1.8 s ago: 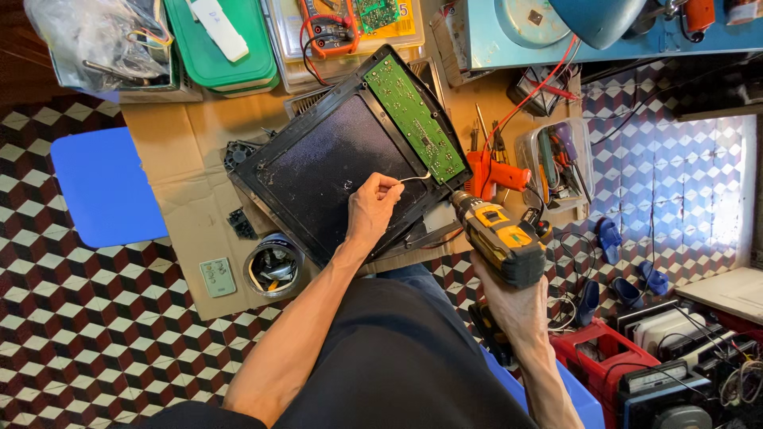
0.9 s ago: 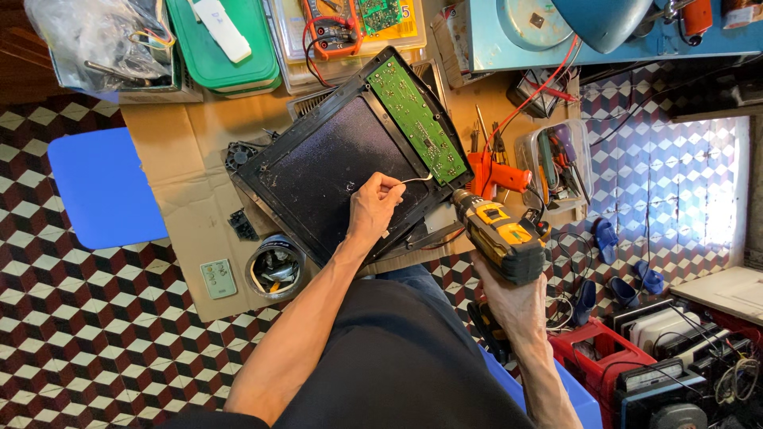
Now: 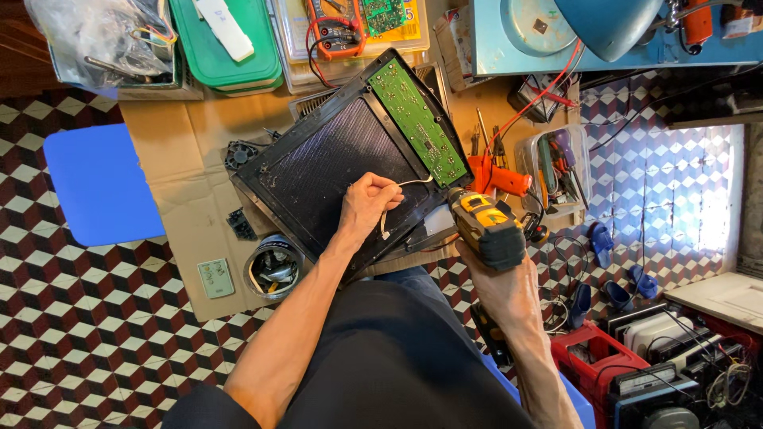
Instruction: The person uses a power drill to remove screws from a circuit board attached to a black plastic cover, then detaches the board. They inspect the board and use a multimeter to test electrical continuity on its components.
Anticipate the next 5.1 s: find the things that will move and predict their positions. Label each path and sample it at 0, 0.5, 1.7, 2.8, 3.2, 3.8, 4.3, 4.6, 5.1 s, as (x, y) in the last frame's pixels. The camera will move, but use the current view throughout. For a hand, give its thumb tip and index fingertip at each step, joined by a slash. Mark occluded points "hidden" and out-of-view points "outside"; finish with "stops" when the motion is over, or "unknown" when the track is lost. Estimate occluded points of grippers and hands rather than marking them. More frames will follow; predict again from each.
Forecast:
yellow and black cordless drill: (488, 230) (495, 237) (519, 237) (396, 188) (409, 177) (421, 169) (459, 179) (490, 158) (481, 159)
left hand: (395, 185)/(395, 186) (409, 177)/(416, 174) (413, 178)/(414, 169) (410, 170)/(401, 143) (413, 151)/(408, 139) (415, 153)/(407, 137) (407, 148)/(403, 146) (404, 144)/(398, 149) (399, 151)/(396, 141)
right hand: (460, 246)/(473, 230) (466, 251)/(479, 235) (481, 258)/(491, 244) (426, 209)/(426, 148) (414, 208)/(437, 138) (429, 197)/(448, 138) (443, 205)/(474, 145) (459, 183)/(480, 164) (452, 184)/(468, 168)

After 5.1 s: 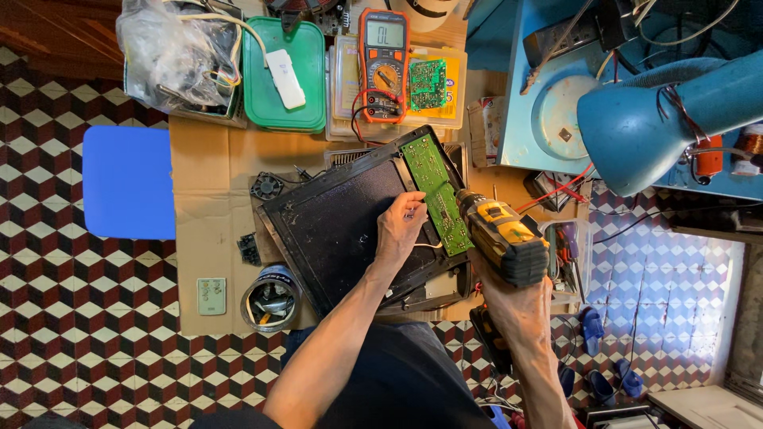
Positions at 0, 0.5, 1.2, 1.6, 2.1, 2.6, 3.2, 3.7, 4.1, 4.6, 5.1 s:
yellow and black cordless drill: (503, 240) (503, 239) (474, 212) (488, 207) (498, 208) (464, 217) (508, 197) (497, 166) (496, 162) stops
left hand: (424, 207)/(423, 197) (425, 206)/(424, 195) (427, 212)/(424, 195) (432, 197)/(436, 188) (455, 192)/(457, 179) (451, 189)/(450, 179) (455, 180)/(447, 180) (415, 183)/(423, 194) (425, 211)/(414, 240) (434, 219)/(416, 240) (433, 218)/(416, 238)
right hand: (472, 257)/(488, 243) (470, 257)/(490, 244) (453, 225)/(477, 188) (460, 230)/(477, 201) (467, 231)/(479, 206) (463, 237)/(472, 186) (473, 225)/(483, 196) (466, 197)/(475, 177) (471, 195)/(482, 173) (471, 196)/(482, 172) (464, 192)/(476, 173)

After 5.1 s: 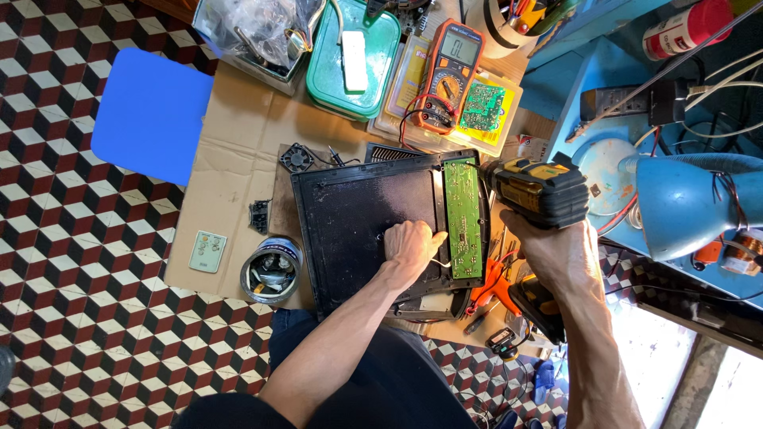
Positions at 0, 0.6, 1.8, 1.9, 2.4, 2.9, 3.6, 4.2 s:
yellow and black cordless drill: (539, 193) (538, 191) (521, 161) (523, 162) (551, 181) (533, 185) (525, 184) (525, 183)
left hand: (443, 235)/(423, 249) (444, 237)/(423, 250) (466, 167)/(459, 155) (466, 167)/(459, 156) (463, 160)/(457, 157) (428, 176)/(427, 197) (434, 207)/(416, 223) (434, 207)/(415, 224)
right hand: (503, 215)/(514, 201) (501, 211)/(513, 193) (486, 185)/(496, 156) (487, 189)/(500, 163) (504, 199)/(517, 176) (495, 208)/(506, 195) (485, 206)/(497, 187) (489, 208)/(500, 189)

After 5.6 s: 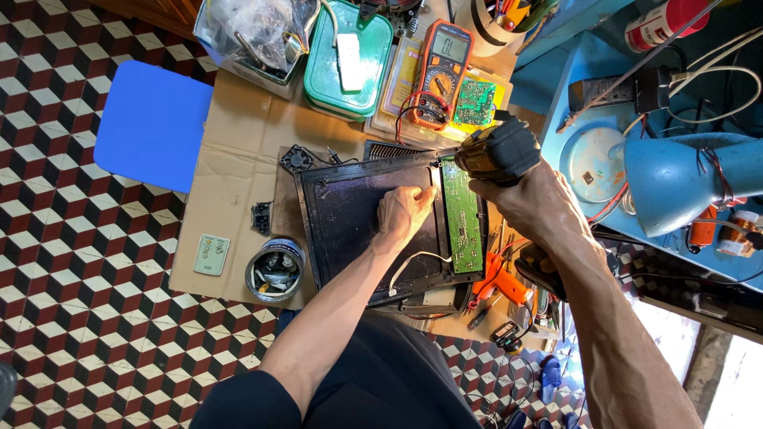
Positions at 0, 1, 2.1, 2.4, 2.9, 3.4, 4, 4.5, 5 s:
yellow and black cordless drill: (500, 154) (531, 216) (590, 388) (565, 310) (544, 274) (548, 284) stops
long green and orange circuit board: (461, 216) (461, 216) (461, 216) (461, 216) (461, 216) (465, 202) (462, 200) (476, 279) (449, 299)
left hand: (433, 190)/(421, 209) (443, 186)/(439, 167) (406, 230)/(410, 230) (423, 252)/(422, 243) (399, 257)/(396, 247) (380, 251)/(382, 246) (377, 251)/(380, 247) (358, 220)/(371, 220) (367, 194)/(368, 219)
right hand: (472, 184)/(482, 158) (497, 234)/(509, 218) (604, 391)/(599, 377) (590, 319)/(577, 307) (554, 296)/(565, 301) (461, 246)/(489, 239) (452, 235)/(484, 232) (494, 306)/(471, 289) (470, 325)/(444, 308)

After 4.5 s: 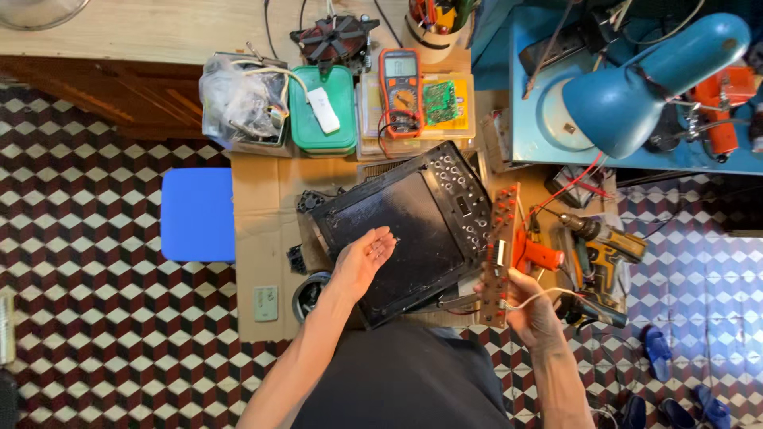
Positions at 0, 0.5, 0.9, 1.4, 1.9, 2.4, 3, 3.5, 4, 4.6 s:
long green and orange circuit board: (498, 255) (478, 281) (469, 273) (466, 271) (469, 261) (486, 255) (492, 261) (536, 267) (466, 243) (392, 231)
black plastic cover: (405, 234) (405, 234) (405, 234) (405, 234) (405, 234) (415, 227) (404, 228) (397, 243) (128, 241) (194, 209)
bunch of small screws: (378, 249) hidden hidden hidden (318, 110) (325, 122) stops
left hand: (375, 231)/(389, 230) (373, 206)/(380, 226) (374, 210)/(380, 209) (312, 110)/(314, 105) (316, 114)/(315, 103) (334, 232)/(320, 228) (337, 232)/(347, 230) (283, 264)/(300, 266) (83, 328)/(116, 307) (146, 256)/(176, 259)
right hand: (513, 272)/(492, 265) (495, 296)/(472, 289) (482, 284)/(460, 279) (476, 282)/(461, 278) (481, 269)/(458, 267) (512, 265)/(479, 252) (523, 277)/(487, 265) (517, 271)/(488, 261) (449, 232)/(425, 237) (381, 218)/(364, 232)

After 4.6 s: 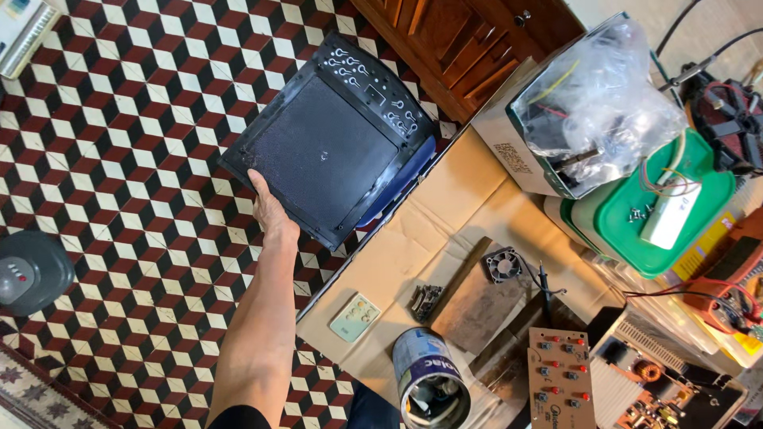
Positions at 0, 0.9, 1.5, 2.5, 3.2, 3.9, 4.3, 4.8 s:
long green and orange circuit board: (563, 399) outside outside outside outside outside outside outside
black plastic cover: (330, 141) (334, 185) stops
left hand: (249, 169)/(271, 181) outside outside outside outside outside outside outside
right hand: (590, 407)/(533, 376) outside outside outside outside outside outside outside

